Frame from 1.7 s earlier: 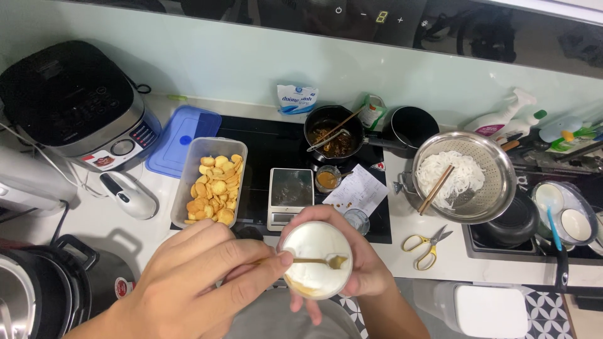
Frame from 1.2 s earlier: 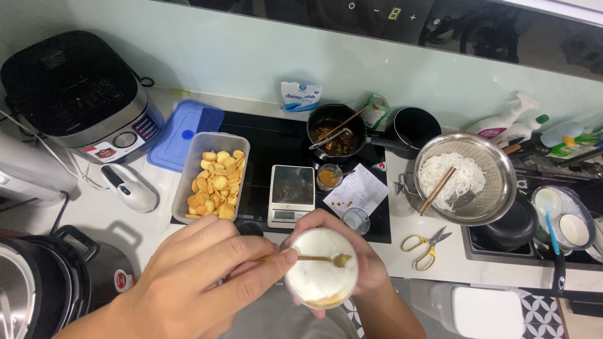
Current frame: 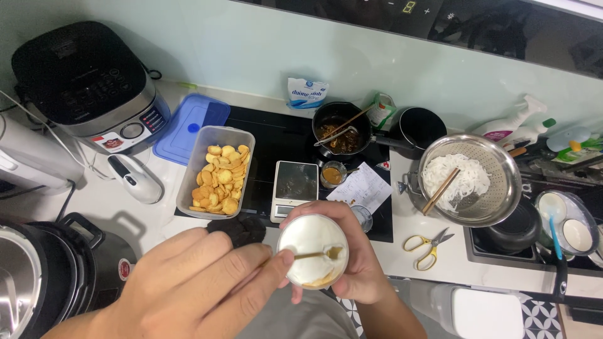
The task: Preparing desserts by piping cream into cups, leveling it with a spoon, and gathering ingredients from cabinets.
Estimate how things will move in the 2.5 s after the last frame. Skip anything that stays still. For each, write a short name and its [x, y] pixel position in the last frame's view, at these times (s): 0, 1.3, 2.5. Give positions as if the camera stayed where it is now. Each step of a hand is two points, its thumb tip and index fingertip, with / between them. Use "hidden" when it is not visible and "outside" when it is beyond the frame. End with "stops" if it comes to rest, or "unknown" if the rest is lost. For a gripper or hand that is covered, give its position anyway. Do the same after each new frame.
cup of white cream: [312, 250] [308, 280] [314, 260]
small gold spoon: [306, 255] [297, 276] [295, 272]
left hand: [260, 280]/[283, 245] [259, 280]/[282, 268] [259, 281]/[277, 265]
right hand: [344, 284]/[306, 207] [346, 318]/[282, 245] [358, 257]/[289, 220]

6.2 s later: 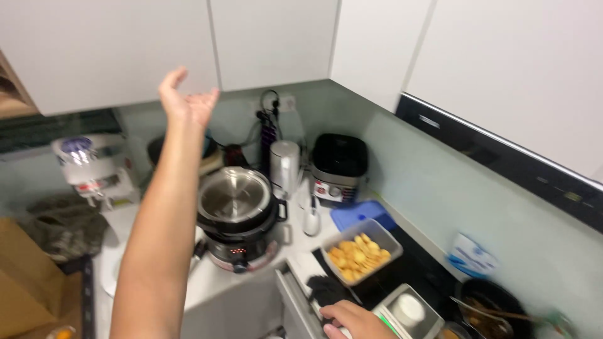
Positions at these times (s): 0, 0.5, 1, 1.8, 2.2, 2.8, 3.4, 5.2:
left-hinged cabinet door: [118, 52] outside outside stops
right-hinged cabinet door: [273, 42] [273, 42] outside outside outside stops
yellow and silver stand-up pouch: hidden hidden hidden outside outside outside [233, 6] outside
left hand: [180, 71]/[186, 70] outside/[5, 155] unknown
right hand: [328, 332]/[325, 313] [224, 109]/[222, 99] [182, 31]/outside [223, 33]/outside unknown

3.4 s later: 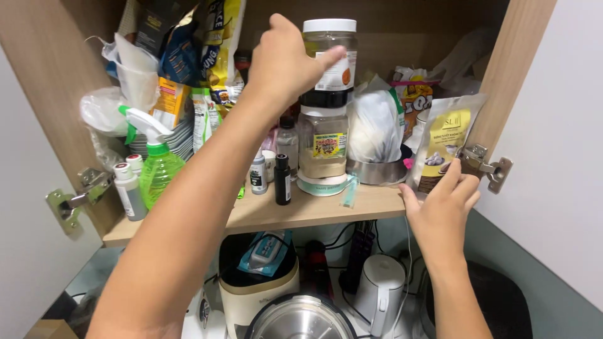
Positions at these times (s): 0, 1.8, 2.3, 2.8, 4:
white-lidded jar with white label: [330, 57] hidden hidden outside hidden
yellow and silver stand-up pouch: [445, 143] [434, 134] stops
tall yellow and blue packet: [221, 47] [230, 73] [240, 59] [272, 49] hidden
right hand: [400, 190]/[457, 160] [196, 40]/[204, 16] [221, 21]/outside [306, 17]/outside [441, 52]/[453, 20]

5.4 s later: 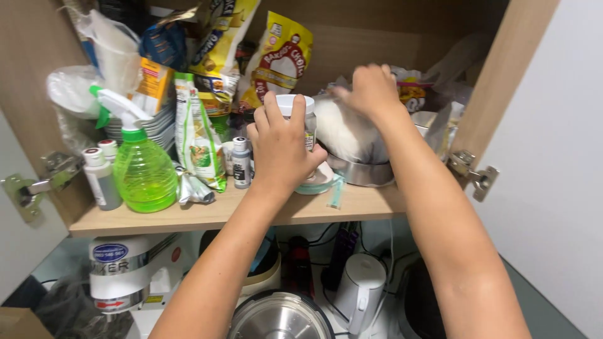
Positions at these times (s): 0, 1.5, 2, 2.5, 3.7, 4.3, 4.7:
jar of beige powder with yellow label: [296, 127] [298, 81] [304, 148] hidden hidden hidden hidden
knotted white plastic bag: [347, 127] hidden hidden hidden outside outside outside
left hand: [318, 150]/[300, 97] [305, 125]/[239, 81] [322, 146]/[292, 99] outside outside outside outside

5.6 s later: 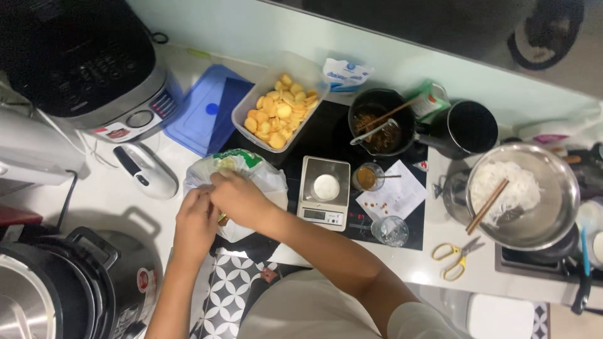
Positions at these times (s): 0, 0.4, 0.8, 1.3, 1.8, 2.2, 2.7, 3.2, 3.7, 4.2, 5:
knotted white plastic bag: [236, 193] [231, 197] [224, 201] [215, 203] [218, 200] [216, 198] [216, 202] [222, 201] [219, 197] [221, 201] [212, 198]
left hand: [218, 203]/[215, 195] [219, 201]/[217, 195] [219, 205]/[216, 200] [215, 208]/[210, 204] [216, 208]/[212, 203] [213, 204]/[206, 197] [229, 207]/[210, 199] [237, 198]/[211, 190] [223, 200]/[215, 196] [230, 199]/[219, 190] [217, 202]/[211, 197]
right hand: [224, 208]/[218, 195] [223, 196]/[220, 193] [229, 202]/[229, 196] [221, 201]/[216, 193] [223, 201]/[218, 191] [225, 193]/[222, 185] [225, 198]/[226, 183] [225, 196]/[229, 183] [233, 193]/[234, 179] [226, 194]/[230, 182] [230, 181]/[231, 170]

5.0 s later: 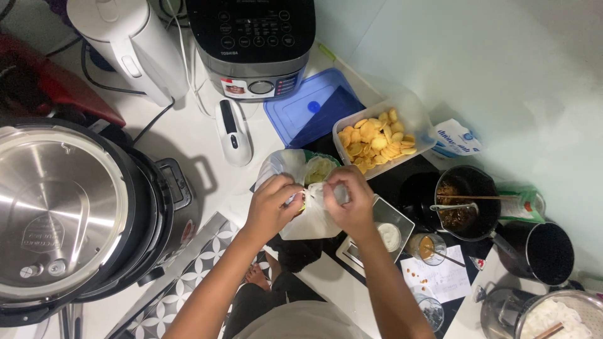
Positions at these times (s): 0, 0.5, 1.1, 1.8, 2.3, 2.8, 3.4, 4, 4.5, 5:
knotted white plastic bag: [301, 193] [300, 196] [307, 200] [294, 173] [299, 197] [297, 187] [300, 193] [301, 185] [299, 188] [292, 189]
left hand: [301, 197]/[300, 191] [302, 202]/[300, 196] [310, 214]/[318, 208] [325, 189]/[324, 178] [317, 199]/[318, 185] [295, 190]/[292, 184] [307, 194]/[307, 185] [305, 196]/[303, 190] [296, 209]/[292, 202] [270, 196]/[274, 204]
right hand: [326, 187]/[335, 180] [312, 197]/[315, 193] [317, 207]/[320, 199] unknown

